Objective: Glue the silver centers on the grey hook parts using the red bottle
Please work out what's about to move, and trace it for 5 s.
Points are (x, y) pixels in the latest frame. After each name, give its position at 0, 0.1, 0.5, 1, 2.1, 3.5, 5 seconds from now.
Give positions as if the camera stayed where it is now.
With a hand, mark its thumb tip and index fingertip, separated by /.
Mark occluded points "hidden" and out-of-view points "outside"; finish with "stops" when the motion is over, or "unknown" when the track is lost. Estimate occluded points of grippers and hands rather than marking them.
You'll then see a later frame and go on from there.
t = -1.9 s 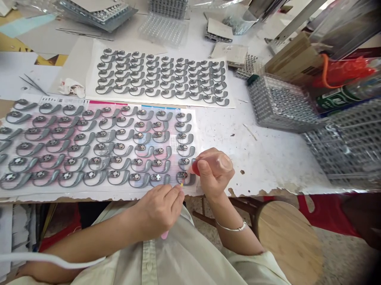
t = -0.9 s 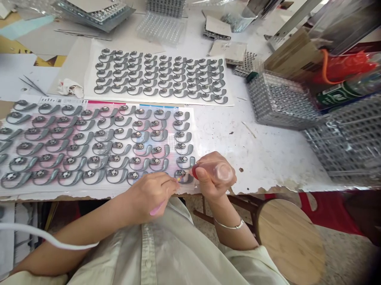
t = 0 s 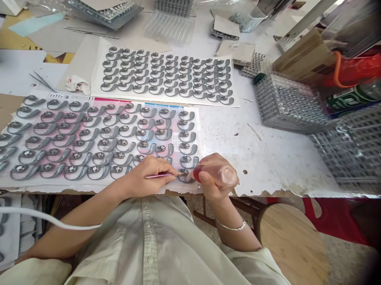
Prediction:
red glue squeeze bottle: (216, 174) (216, 174) (216, 173) (215, 173) (227, 133) (208, 142) hidden
pink stick tool with yellow tip: (161, 175) (161, 175) (161, 174) (161, 174) (173, 182) (175, 186) (172, 182)
left hand: (174, 176)/(180, 178) (174, 175)/(179, 179) (174, 175)/(178, 178) (174, 175)/(179, 178) (181, 173)/(191, 169) (179, 178)/(186, 172) (175, 176)/(187, 171)
right hand: (198, 171)/(200, 173) (198, 170)/(199, 172) (201, 170)/(202, 173) (198, 170)/(200, 171) (222, 123)/(218, 135) (196, 138)/(198, 149) unknown

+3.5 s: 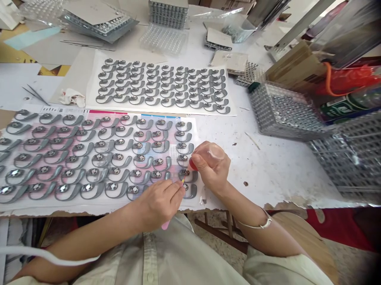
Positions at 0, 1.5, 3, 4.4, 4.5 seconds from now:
red glue squeeze bottle: (206, 158) hidden (220, 172) (222, 183) (221, 183)
pink stick tool with yellow tip: (173, 205) (170, 200) (171, 205) (167, 200) (167, 198)

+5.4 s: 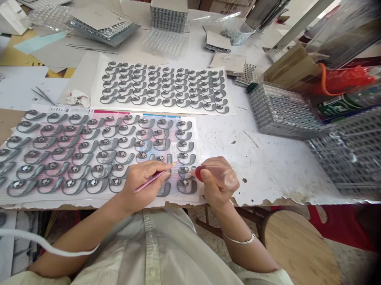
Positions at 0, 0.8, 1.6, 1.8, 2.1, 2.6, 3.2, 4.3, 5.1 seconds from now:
red glue squeeze bottle: (217, 176) (222, 129) (206, 139) (206, 138) (207, 138) (207, 138) (208, 139) (209, 140) (210, 144)
pink stick tool with yellow tip: (155, 177) (173, 178) stops
left hand: (169, 173)/(176, 169) (178, 168)/(188, 168) (181, 171)/(181, 171) (180, 171)/(181, 172) (178, 172)/(181, 172) (178, 170)/(185, 169) (182, 168)/(183, 169) (183, 170)/(182, 170) (176, 168)/(182, 171)
right hand: (203, 168)/(201, 173) (214, 119)/(217, 131) (192, 137)/(196, 145) (193, 136)/(196, 145) (194, 135)/(196, 145) (194, 135)/(197, 144) (194, 136)/(198, 143) (195, 137)/(197, 145) (193, 142)/(198, 147)

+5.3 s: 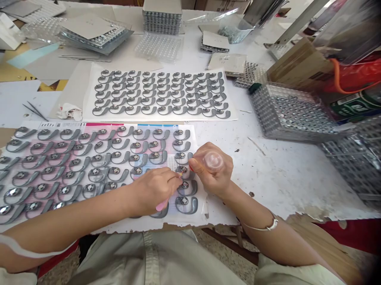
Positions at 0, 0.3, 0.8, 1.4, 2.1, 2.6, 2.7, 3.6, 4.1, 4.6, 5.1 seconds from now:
red glue squeeze bottle: (207, 161) (208, 163) (208, 164) (207, 163) (206, 163) (244, 123) (234, 120) (202, 139) stops
pink stick tool with yellow tip: (168, 194) (167, 192) (164, 178) (163, 175) (163, 174) (161, 168) (160, 166) (172, 181) stops
left hand: (171, 187)/(179, 186) (170, 184)/(181, 185) (172, 176)/(183, 177) (173, 175)/(181, 177) (173, 174)/(181, 178) (173, 169)/(178, 171) (173, 166)/(178, 167) (177, 171)/(178, 173) stops
right hand: (189, 159)/(194, 165) (189, 161)/(194, 166) (189, 161)/(193, 167) (189, 161)/(192, 166) (188, 161)/(190, 165) (247, 104)/(228, 121) (236, 104)/(223, 121) (187, 135)/(192, 144) (187, 136)/(191, 142) (187, 136)/(189, 147) (190, 136)/(191, 147)

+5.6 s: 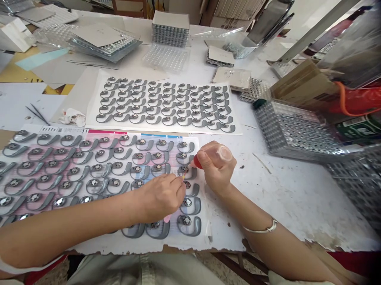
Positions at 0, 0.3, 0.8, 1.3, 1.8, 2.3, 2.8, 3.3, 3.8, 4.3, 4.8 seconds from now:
red glue squeeze bottle: (213, 157) (211, 157) (211, 159) (212, 162) (212, 165) (215, 167) (216, 167) (215, 169) stops
pink stick tool with yellow tip: (175, 198) (175, 199) (175, 198) (174, 200) (172, 198) (171, 197) (171, 195) (170, 192) (167, 179) (165, 174) (165, 173)
left hand: (181, 188)/(181, 189) (181, 188)/(180, 190) (181, 188)/(181, 188) (180, 187)/(181, 188) (175, 190)/(180, 188) (174, 189)/(181, 189) (172, 188)/(182, 188) (172, 186)/(183, 186) (179, 179)/(186, 181) (177, 176)/(182, 178) (177, 176)/(182, 178)
right hand: (198, 151)/(199, 160) (197, 152)/(197, 163) (196, 153)/(196, 165) (195, 157)/(197, 167) (193, 160)/(198, 167) (195, 163)/(199, 169) stops

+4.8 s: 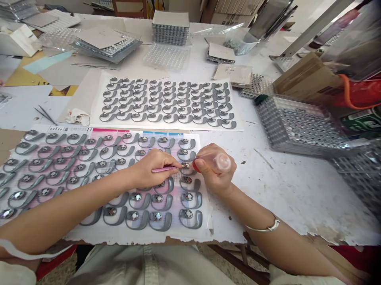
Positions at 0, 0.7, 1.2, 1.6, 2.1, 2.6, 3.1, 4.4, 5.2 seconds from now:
red glue squeeze bottle: (213, 163) (241, 133) (212, 133) (205, 135) (205, 135) (206, 134) (206, 135) (213, 137) (211, 139)
pink stick tool with yellow tip: (167, 169) (163, 166) (171, 172) (174, 175) stops
left hand: (178, 170)/(184, 173) (175, 166)/(181, 164) (176, 164)/(183, 166) (176, 168)/(180, 167) stops
right hand: (196, 159)/(198, 165) (238, 119)/(233, 137) (200, 126)/(203, 136) (190, 130)/(195, 139) (192, 129)/(196, 139) (193, 128)/(197, 137) (193, 129)/(196, 137) (200, 133)/(201, 141) (196, 135)/(199, 142)

